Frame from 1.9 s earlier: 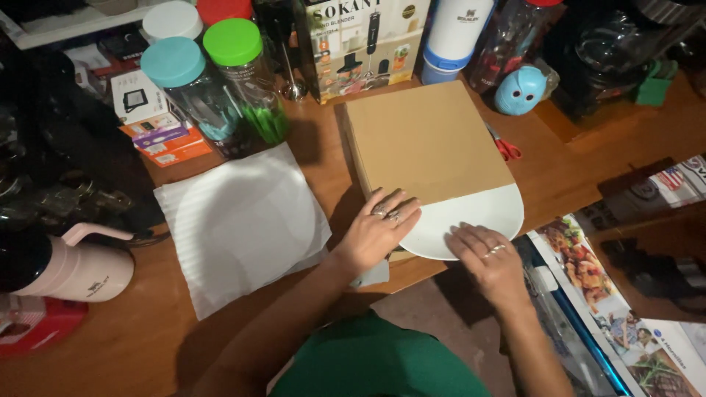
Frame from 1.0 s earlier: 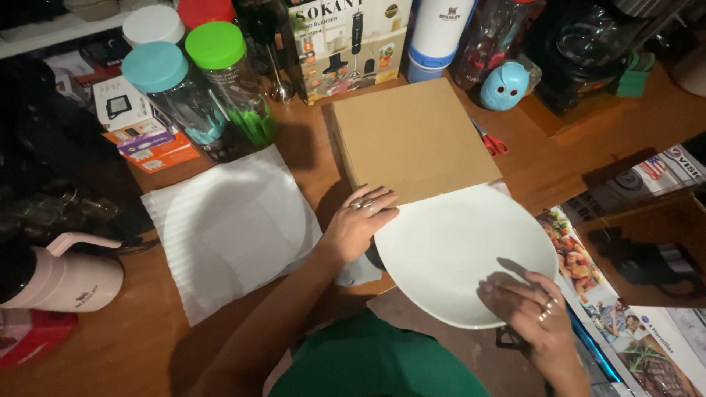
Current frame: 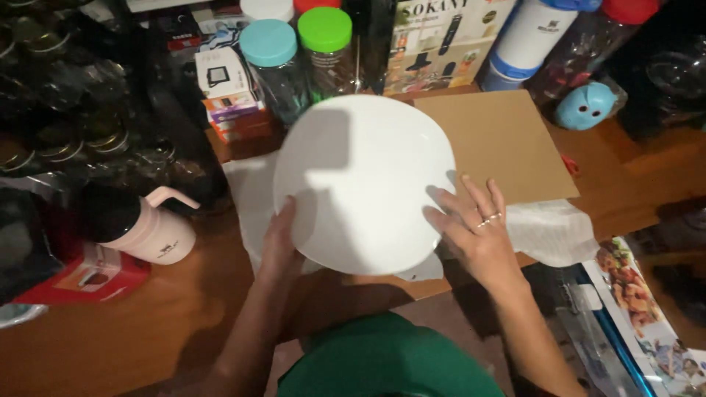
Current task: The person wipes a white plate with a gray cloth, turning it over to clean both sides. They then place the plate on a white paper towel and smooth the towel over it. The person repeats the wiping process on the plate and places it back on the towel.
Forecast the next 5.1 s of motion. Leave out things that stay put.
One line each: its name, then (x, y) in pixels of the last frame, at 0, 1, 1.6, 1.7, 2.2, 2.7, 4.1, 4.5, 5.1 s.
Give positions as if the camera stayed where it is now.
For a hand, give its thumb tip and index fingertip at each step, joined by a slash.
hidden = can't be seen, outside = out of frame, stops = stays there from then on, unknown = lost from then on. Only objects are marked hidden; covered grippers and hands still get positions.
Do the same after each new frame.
white plate: (364, 184) (339, 148) (327, 162) (325, 164) (327, 175) (341, 182) (360, 186) (351, 192) (345, 184)
gray cloth: (421, 269) (421, 269) (421, 269) (421, 269) (410, 247) (402, 215) (351, 138) (348, 119) (343, 121)
left hand: (286, 197)/(298, 201) (253, 177)/(261, 184) (243, 194)/(263, 186) (240, 196)/(263, 190) (240, 199)/(265, 190) (255, 192)/(274, 197) (286, 213)/(297, 187) (277, 213)/(290, 191) (266, 208)/(286, 195)
right hand: (435, 223)/(427, 211) (383, 255)/(391, 253) (388, 256)/(406, 221) (395, 253)/(406, 223) (395, 271)/(399, 243) (383, 240)/(388, 226) (320, 147)/(313, 144) (320, 159)/(317, 141) (333, 148)/(322, 122)

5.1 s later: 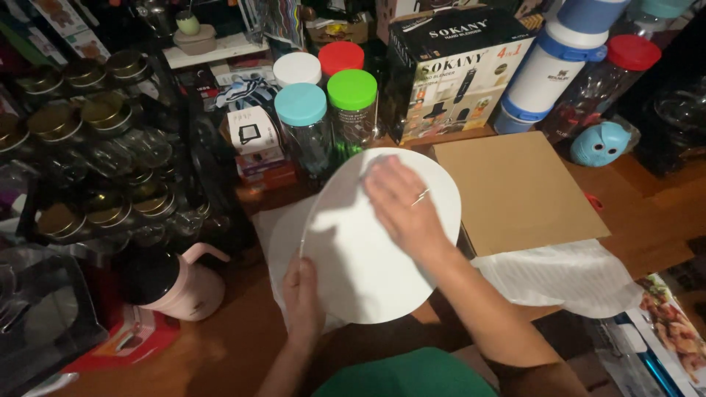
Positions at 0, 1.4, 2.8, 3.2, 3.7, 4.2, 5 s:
white plate: (381, 235) (388, 236) (377, 203) (326, 244) (339, 204) (353, 218) (374, 233)
gray cloth: (376, 176) (365, 195) (441, 276) (399, 274) (379, 272) (428, 218) (352, 247)
left hand: (306, 264)/(322, 249) (309, 259)/(323, 241) (327, 241)/(274, 211) (334, 321)/(326, 285) (257, 257)/(285, 236) (265, 262)/(299, 253) (311, 271)/(324, 256)
right hand: (372, 204)/(364, 181) (355, 225)/(352, 209) (424, 256)/(431, 231) (392, 269)/(390, 255) (364, 293)/(371, 262) (435, 234)/(427, 182) (306, 290)/(288, 274)

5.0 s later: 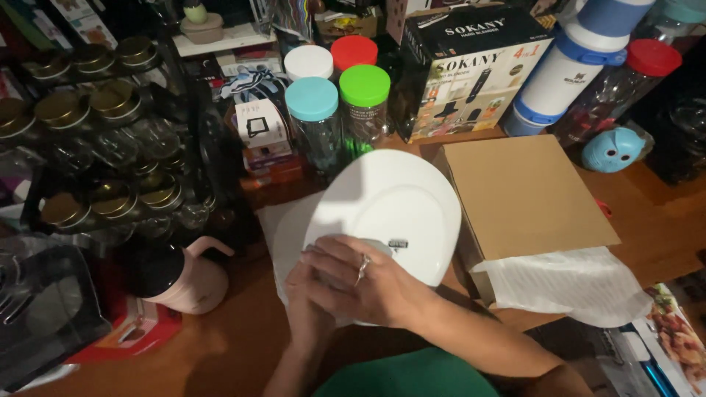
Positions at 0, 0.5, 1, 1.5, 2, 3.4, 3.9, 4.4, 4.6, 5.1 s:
white plate: (382, 234) (353, 216) (374, 228) (366, 229) (385, 236) (401, 252) (370, 234) (349, 222) (363, 254) (356, 263)
gray cloth: (364, 249) (397, 279) (377, 267) (413, 234) (368, 260) (382, 213) (497, 207) (526, 232) stops
left hand: (317, 270)/(331, 255) (260, 247)/(286, 234) (285, 250)/(314, 241) (275, 256)/(305, 244) (306, 255)/(327, 272) (339, 261)/(361, 275) (289, 253)/(314, 268) (256, 255)/(262, 277) (267, 282)/(277, 294) (259, 249)/(276, 252)
right hand: (316, 292)/(299, 276) (364, 319)/(369, 320) (368, 278)/(364, 269) (399, 241)/(407, 227) (353, 278)/(350, 273) (377, 227)/(373, 210) (497, 216)/(496, 199) (430, 263)/(462, 180) (430, 263)/(435, 215) (384, 298)/(391, 303)

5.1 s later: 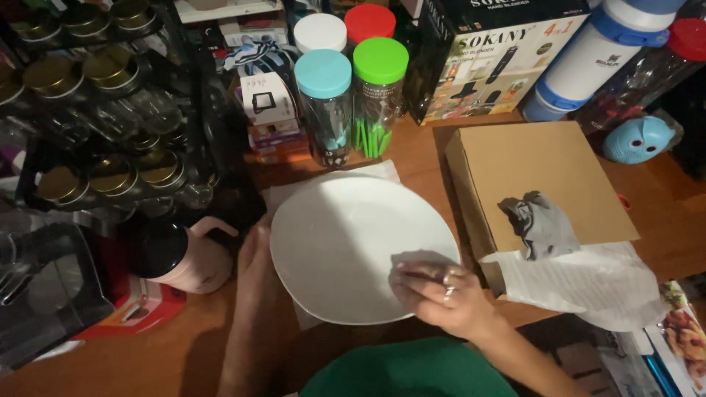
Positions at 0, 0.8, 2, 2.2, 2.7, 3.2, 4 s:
white plate: (364, 249) (351, 242) stops
left hand: (263, 231)/(282, 235) (282, 227)/(280, 220) (278, 233)/(274, 223) (280, 234)/(275, 225) (286, 239)/(278, 225) (294, 257)/(283, 230) (301, 251)/(289, 224)
right hand: (392, 286)/(399, 293) (355, 302)/(353, 294) (366, 295)/(355, 285) (368, 294)/(355, 286) (373, 310)/(355, 286) (402, 240)/(418, 210) (412, 231)/(413, 209)

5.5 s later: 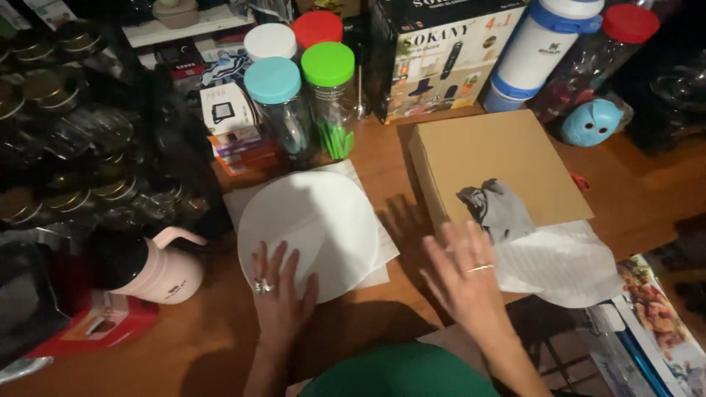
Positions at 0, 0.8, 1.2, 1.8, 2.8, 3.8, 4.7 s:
white paper towel sheet: (552, 262) (472, 285) (347, 327) (323, 286) (319, 227) (315, 228) (313, 229)
left hand: (314, 274)/(297, 254) (356, 301)/(338, 264) (313, 320)/(303, 269) (231, 301)/(230, 282) (301, 178)/(290, 167) (317, 248)/(296, 209) (317, 252)/(298, 227)
right hand: (427, 271)/(429, 236) (465, 335)/(466, 316) (386, 395)/(373, 382) (380, 306)/(378, 276) (371, 238)/(365, 221) (374, 239)/(366, 222) (283, 251)/(273, 205)

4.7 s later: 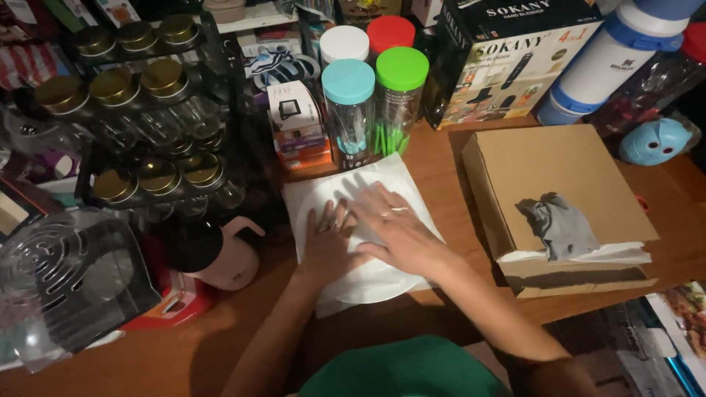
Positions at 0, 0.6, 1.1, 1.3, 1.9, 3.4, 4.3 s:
left hand: (375, 251)/(352, 225) (377, 261)/(355, 209) (377, 263)/(350, 211) (376, 265)/(348, 213) (375, 293)/(348, 231) (384, 325)/(383, 310) (386, 242)/(358, 197)
right hand: (355, 248)/(349, 203) (342, 246)/(342, 197) (354, 238)/(360, 191) (354, 238)/(359, 191) (353, 237)/(359, 192) (354, 229)/(360, 190) (356, 238)/(359, 186)

